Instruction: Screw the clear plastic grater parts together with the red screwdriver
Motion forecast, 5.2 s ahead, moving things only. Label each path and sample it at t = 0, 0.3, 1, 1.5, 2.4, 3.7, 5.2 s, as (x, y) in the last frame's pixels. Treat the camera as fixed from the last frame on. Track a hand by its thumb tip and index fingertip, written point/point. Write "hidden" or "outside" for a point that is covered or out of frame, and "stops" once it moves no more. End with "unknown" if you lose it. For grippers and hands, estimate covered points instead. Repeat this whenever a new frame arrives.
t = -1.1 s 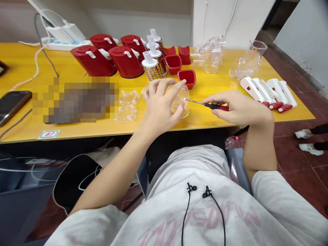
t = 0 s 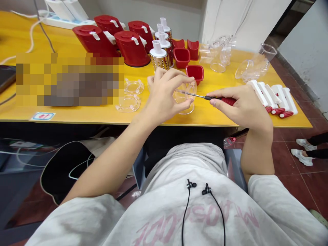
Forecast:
red-handled screwdriver: (211, 98) (209, 99) (209, 99) (210, 98) (212, 97) (213, 97) (219, 104)
left hand: (190, 99)/(193, 83) (191, 99)/(194, 82) (195, 98)/(194, 82) (195, 98)/(193, 82) (195, 100)/(194, 82) (196, 102)/(194, 81) (190, 112)/(192, 83)
right hand: (208, 101)/(203, 100) (205, 97)/(209, 109) (208, 103)/(204, 104) (210, 101)/(210, 105) (214, 104)/(213, 99) (218, 106)/(213, 99) (219, 111)/(219, 107)

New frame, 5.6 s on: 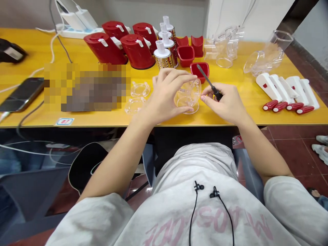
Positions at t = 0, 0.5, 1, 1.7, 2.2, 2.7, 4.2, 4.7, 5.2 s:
red-handled screwdriver: (215, 91) (229, 71) (224, 82) (227, 87) (255, 55) hidden (288, 44) (292, 41) (307, 40)
clear plastic grater housing: (188, 96) (187, 96) (197, 105) (198, 110) (191, 89) (190, 90) (184, 87) (190, 90) (197, 93)
left hand: (198, 110)/(198, 79) (197, 111)/(197, 78) (196, 132)/(202, 70) (199, 136)/(207, 77) (194, 115)/(184, 51) (187, 91)/(176, 59) (178, 84)/(160, 78) unknown
right hand: (198, 97)/(202, 98) (219, 87)/(220, 79) (207, 106)/(205, 79) (207, 108)/(208, 84) (234, 98)/(256, 32) unknown

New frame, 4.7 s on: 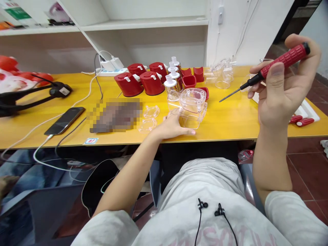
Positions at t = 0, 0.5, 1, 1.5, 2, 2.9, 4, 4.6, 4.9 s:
red-handled screwdriver: (260, 77) (270, 76) (266, 92) (255, 108) (247, 115) (242, 120) (232, 120) (229, 122) (229, 121)
clear plastic grater housing: (193, 110) (199, 112) (199, 117) (201, 119) (195, 117) (200, 120) stops
right hand: (279, 71)/(291, 43) (294, 73)/(306, 38) (276, 86)/(288, 72) (269, 102)/(278, 99) (257, 111)/(262, 109) (249, 117)/(251, 115) (236, 117)/(238, 119) (234, 121)/(233, 118) (233, 123)/(234, 119)

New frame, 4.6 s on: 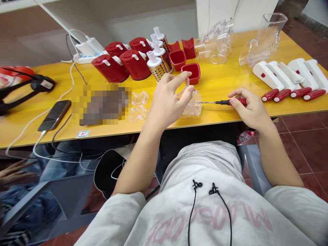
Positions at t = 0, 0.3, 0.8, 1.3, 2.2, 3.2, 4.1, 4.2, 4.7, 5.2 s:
red-handled screwdriver: (223, 103) (224, 101) (223, 102) (223, 103) (220, 105) (217, 108) (216, 108) (216, 109) (216, 110) (215, 111)
left hand: (195, 84)/(192, 75) (197, 84)/(193, 75) (198, 87)/(195, 75) (201, 88)/(197, 76) unknown
right hand: (229, 101)/(229, 98) (228, 104)/(230, 98) (226, 100)/(226, 101) (225, 103)/(226, 100) (223, 110)/(221, 106) (221, 111)/(217, 113) (221, 113)/(215, 108) (221, 111)/(214, 110) (221, 115)/(214, 110) (220, 117)/(213, 112)

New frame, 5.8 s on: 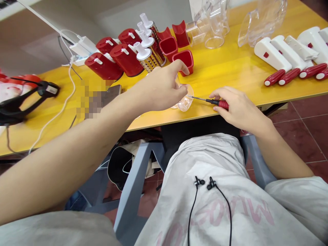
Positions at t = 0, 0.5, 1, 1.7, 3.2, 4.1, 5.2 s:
red-handled screwdriver: (211, 101) (212, 104) (207, 121) (205, 127) (207, 125) (207, 127) (206, 128)
clear plastic grater housing: (179, 96) (169, 94) (169, 95) (162, 94) stops
left hand: (179, 89)/(188, 76) (181, 98)/(187, 81) (182, 121)/(169, 101) (178, 122)/(179, 115) (177, 121)/(181, 116) stops
right hand: (216, 107)/(207, 101) (214, 109)/(206, 105) (206, 127)/(200, 120) (201, 133)/(202, 130) (204, 133)/(204, 129) (203, 133)/(204, 133) (204, 132)/(201, 131)

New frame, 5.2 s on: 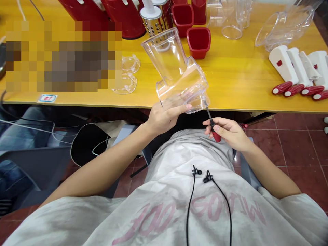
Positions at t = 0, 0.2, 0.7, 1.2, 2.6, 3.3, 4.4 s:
right hand: (211, 127)/(203, 125) (208, 129)/(207, 125) (212, 123)/(204, 122) (204, 133)/(208, 126) (205, 130)/(210, 121) (205, 131)/(208, 121) (211, 123)/(206, 124)

